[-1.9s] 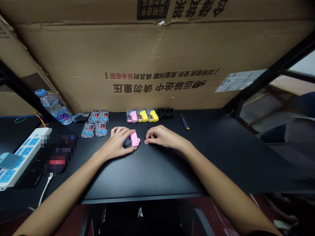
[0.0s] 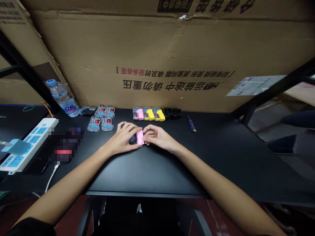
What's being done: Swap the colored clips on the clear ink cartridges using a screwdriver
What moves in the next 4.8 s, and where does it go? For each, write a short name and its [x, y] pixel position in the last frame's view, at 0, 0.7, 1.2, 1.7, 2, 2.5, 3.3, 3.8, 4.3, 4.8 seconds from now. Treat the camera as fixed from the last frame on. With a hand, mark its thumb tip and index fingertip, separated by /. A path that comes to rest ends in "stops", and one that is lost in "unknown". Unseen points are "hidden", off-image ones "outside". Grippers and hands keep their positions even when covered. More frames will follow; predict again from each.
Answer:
pink plastic clip: [140, 137] [141, 138] [143, 137] [147, 133] [150, 131] [152, 127] [149, 126] [151, 129] [146, 127] [145, 131]
clear cartridge with red and blue parts: [133, 139] [130, 134] [129, 134] [131, 134] [134, 132] [134, 131] [134, 128] [133, 126] [132, 124] [134, 127]
left hand: [142, 145]/[144, 130] [137, 140]/[138, 120] [134, 142]/[134, 123] [135, 143]/[139, 125] [137, 141]/[139, 125] [137, 136]/[136, 121] [137, 131]/[132, 115] [137, 127]/[134, 122] [136, 126]/[134, 123] [139, 130]/[137, 124]
right hand: [141, 140]/[143, 134] [147, 139]/[137, 132] [147, 138]/[141, 132] [148, 135]/[145, 131] [146, 135]/[147, 130] [146, 133]/[144, 122] [150, 128]/[145, 126] [147, 133]/[147, 128] [147, 131]/[141, 119] [146, 135]/[139, 127]

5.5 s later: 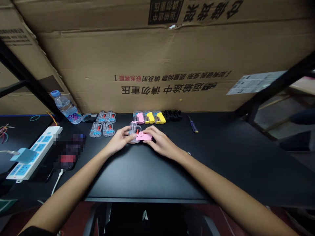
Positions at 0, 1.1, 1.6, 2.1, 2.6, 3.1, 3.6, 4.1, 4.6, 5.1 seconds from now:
pink plastic clip: [144, 136] [145, 131] [146, 126] [146, 125] [143, 129] [147, 123] [137, 131] [133, 131] [129, 124] [129, 117]
clear cartridge with red and blue parts: [135, 132] [136, 131] [136, 124] [136, 123] [136, 126] [135, 122] [131, 127] [128, 129] [125, 122] [124, 115]
left hand: [139, 136]/[137, 129] [132, 128]/[132, 118] [135, 130]/[133, 134] [138, 132]/[135, 136] [139, 133]/[134, 139] [132, 126]/[130, 135] [139, 138]/[130, 146] [132, 135]/[125, 142] [132, 137]/[134, 131] [127, 128]/[129, 120]
right hand: [145, 140]/[141, 134] [148, 131]/[145, 126] [147, 129]/[147, 130] [147, 129]/[147, 136] [144, 135]/[144, 140] [150, 126]/[151, 135] [142, 140]/[138, 130] [141, 143]/[135, 136] stops

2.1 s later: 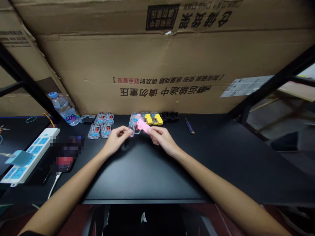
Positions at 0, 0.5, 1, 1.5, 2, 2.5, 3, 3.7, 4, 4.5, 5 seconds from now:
pink plastic clip: [144, 126] [141, 130] [145, 124] [135, 132] [132, 132] [127, 125] [127, 118] stops
clear cartridge with red and blue parts: [134, 125] [134, 127] [133, 123] [130, 128] [126, 130] [123, 123] [123, 116] stops
clear cartridge with red and blue parts: [106, 131] [106, 131] [106, 131] [106, 131] [106, 131] [106, 131] [106, 131] [124, 131] [128, 137] stops
left hand: [136, 133]/[133, 137] [137, 134]/[132, 140] [130, 127]/[128, 137] [137, 139]/[128, 147] [130, 136]/[123, 143] [130, 139]/[132, 132] [126, 129]/[127, 121] [132, 139]/[131, 141] [128, 133]/[128, 136] [125, 133]/[127, 133] [137, 141]/[135, 129]
right hand: [145, 130]/[145, 137] [142, 136]/[142, 141] [148, 127]/[148, 136] [140, 141]/[136, 131] [139, 144]/[133, 137] [139, 145]/[134, 137] [139, 146]/[133, 138] [160, 123]/[155, 119] [171, 124]/[162, 115] [167, 124]/[166, 120] [144, 135]/[144, 133]

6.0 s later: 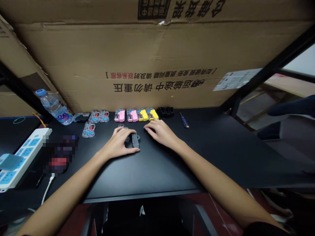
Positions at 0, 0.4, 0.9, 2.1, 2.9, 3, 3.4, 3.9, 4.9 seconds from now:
left hand: [139, 150]/[137, 134] [139, 151]/[137, 134] [139, 151]/[137, 134] [140, 153]/[138, 135] [137, 143]/[138, 134] [135, 140]/[138, 133] [138, 144]/[137, 127] [137, 146]/[135, 130] [139, 147]/[137, 130]
right hand: [145, 128]/[142, 130] [137, 135]/[136, 135] [136, 136]/[136, 135] [134, 137]/[139, 135] [140, 140]/[133, 134] [139, 139]/[134, 134] [136, 139]/[137, 139] [156, 123]/[155, 126] [149, 130]/[147, 129]

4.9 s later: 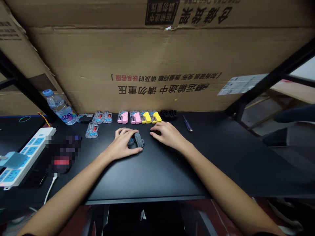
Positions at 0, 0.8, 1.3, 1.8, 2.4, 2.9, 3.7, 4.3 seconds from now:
clear cartridge with red and blue parts: [131, 141] [130, 141] [131, 142] [131, 142] [127, 137] [129, 135] [130, 133] [134, 132]
black plastic clip: [139, 140] [137, 138] [138, 139] [141, 143] [145, 134] [147, 137] [144, 136] [143, 135]
left hand: [142, 149]/[140, 132] [141, 148]/[139, 130] [141, 150]/[140, 131] [141, 152]/[146, 133] [130, 134]/[126, 126] [135, 142]/[129, 126] [134, 135]/[127, 118] [136, 137]/[134, 126]
right hand: [153, 132]/[150, 131] [140, 141]/[140, 137] [140, 141]/[143, 136] [142, 139]/[140, 128] [147, 131]/[147, 130] [146, 128]/[149, 131] [143, 130]/[146, 135] [141, 133]/[143, 134]

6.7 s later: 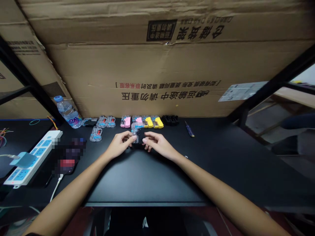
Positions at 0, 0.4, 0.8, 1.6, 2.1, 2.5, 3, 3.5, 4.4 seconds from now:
clear cartridge with red and blue parts: [136, 134] [136, 131] [135, 131] [152, 120] stops
black plastic clip: [141, 137] [145, 132] [141, 135] [157, 120] stops
clear cartridge with red and blue parts: [96, 134] [96, 134] [96, 134] [96, 134] [96, 134] [106, 135] [118, 136] [132, 138] [129, 139]
black plastic clip: hidden hidden hidden hidden hidden hidden hidden [169, 122] [140, 143]
left hand: [138, 137]/[134, 142] [135, 135]/[133, 140] [139, 139]/[134, 144] [132, 133]/[123, 117] [131, 136]/[133, 124] [116, 132]/[116, 123] [114, 133]/[111, 129] [131, 141]/[133, 141] [138, 145]/[137, 135]
right hand: [142, 140]/[142, 138] [145, 134]/[147, 139] [141, 140]/[143, 144] [157, 121]/[160, 128] [158, 121]/[159, 129] [159, 125]/[161, 132] [168, 125]/[167, 118] [168, 127]/[170, 127] [145, 141]/[142, 136]

